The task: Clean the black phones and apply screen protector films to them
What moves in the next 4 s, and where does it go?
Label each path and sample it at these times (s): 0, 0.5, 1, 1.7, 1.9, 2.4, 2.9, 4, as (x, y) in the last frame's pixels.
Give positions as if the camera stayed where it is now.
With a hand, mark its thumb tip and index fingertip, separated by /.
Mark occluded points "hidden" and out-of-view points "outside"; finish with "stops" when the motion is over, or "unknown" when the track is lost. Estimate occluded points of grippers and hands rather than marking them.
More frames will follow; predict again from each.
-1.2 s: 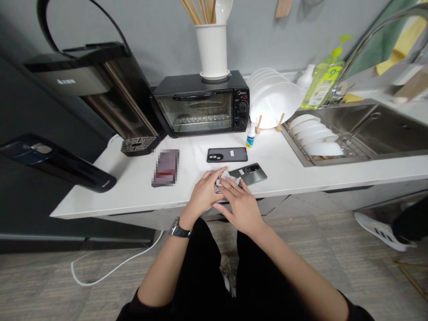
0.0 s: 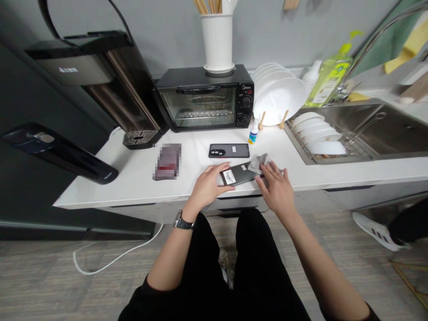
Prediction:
crumpled grey-white cleaning wipe: (259, 163) (228, 174) (239, 165) (254, 163) (228, 171) (257, 165) (228, 174) (262, 160)
right hand: (255, 178)/(258, 165) (230, 194)/(226, 181) (230, 180)/(233, 167) (247, 173)/(251, 161) (218, 188)/(223, 172) (250, 180)/(254, 165) (221, 200)/(223, 181) (252, 176)/(260, 162)

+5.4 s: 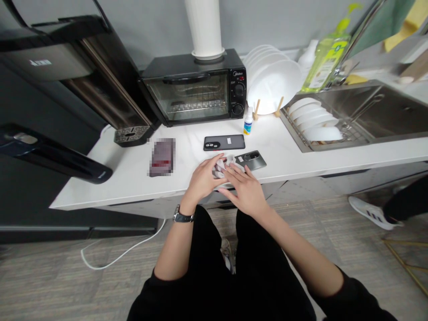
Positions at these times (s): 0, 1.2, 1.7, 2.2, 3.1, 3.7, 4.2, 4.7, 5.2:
crumpled grey-white cleaning wipe: (225, 165) (237, 160) (252, 156) (244, 155) (224, 166) (223, 166) (251, 153) (250, 160) (228, 167)
right hand: (220, 188)/(222, 170) (225, 179)/(231, 160) (249, 169)/(252, 153) (237, 169)/(240, 154) (220, 187)/(221, 169) (213, 190)/(215, 171) (234, 170)/(243, 152) (241, 179)/(246, 160) (219, 191)/(222, 170)

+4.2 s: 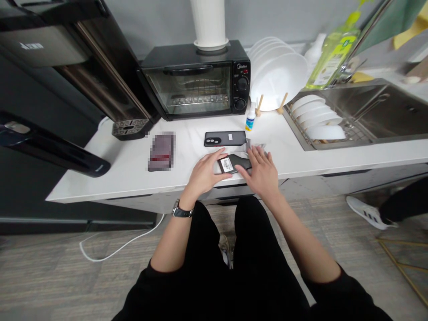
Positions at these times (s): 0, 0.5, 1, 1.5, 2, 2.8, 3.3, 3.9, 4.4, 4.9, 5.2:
crumpled grey-white cleaning wipe: (252, 150) (251, 157) (228, 163) (229, 157) (252, 149) (238, 153) (259, 149) (254, 153) (252, 151) (249, 153) (252, 150)
right hand: (234, 166)/(244, 149) (242, 176)/(247, 157) (219, 188)/(222, 166) (218, 173)/(226, 155) (238, 164)/(246, 149) (227, 168)/(234, 152) (244, 165)/(251, 149) (248, 169)/(251, 152) (241, 168)/(247, 150) stops

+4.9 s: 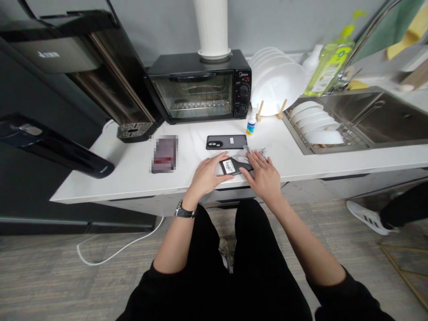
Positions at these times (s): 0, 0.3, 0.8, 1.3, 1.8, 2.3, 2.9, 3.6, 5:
crumpled grey-white cleaning wipe: (250, 156) (253, 153) (251, 153) (227, 163) (263, 160) (269, 151) (253, 144) (210, 157) (217, 160)
left hand: (232, 177)/(229, 152) (233, 176)/(229, 152) (232, 177)/(230, 153) (227, 175)/(228, 153) (233, 175)/(228, 153) (233, 173)/(227, 158) (228, 170)/(226, 165) (222, 169)/(222, 174) (224, 169)/(225, 167)
right hand: (241, 168)/(246, 153) (241, 169)/(249, 153) (245, 166)/(249, 152) (214, 185)/(220, 167) (267, 170)/(265, 158) (274, 155)/(269, 153) (261, 150)/(254, 143) (210, 185)/(208, 161) (216, 177)/(219, 154)

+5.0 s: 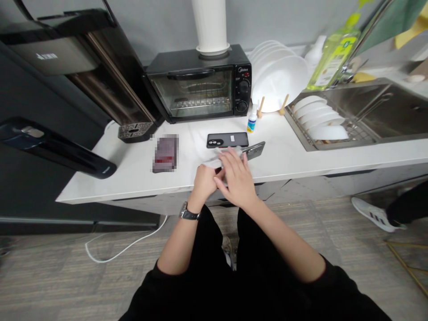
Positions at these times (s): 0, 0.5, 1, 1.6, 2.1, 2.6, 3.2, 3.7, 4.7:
crumpled grey-white cleaning wipe: (217, 159) (252, 144) (214, 161) (249, 145) (242, 148) (210, 163) (231, 156) (250, 144) (228, 157)
right hand: (217, 176)/(219, 153) (246, 157)/(254, 139) (213, 178)/(217, 155) (234, 163)/(251, 142) (236, 164)/(241, 143) (214, 177)/(211, 157) (225, 169)/(232, 146) (242, 155)/(251, 136) (220, 173)/(229, 148)

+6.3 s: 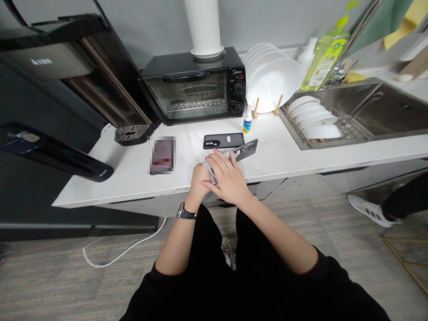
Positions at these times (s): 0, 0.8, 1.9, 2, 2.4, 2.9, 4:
dark phone with white barcode label: (239, 153) (239, 153) (232, 157) (230, 159) (253, 145) (256, 145) (219, 162)
crumpled grey-white cleaning wipe: (210, 167) (209, 165) (242, 148) (234, 153) (219, 161) (221, 158) (225, 153)
right hand: (203, 180)/(206, 159) (199, 174)/(206, 159) (248, 136)/(244, 147) (236, 141)/(234, 149) (220, 148)/(222, 155) (224, 148)/(223, 155) (228, 145)/(228, 153)

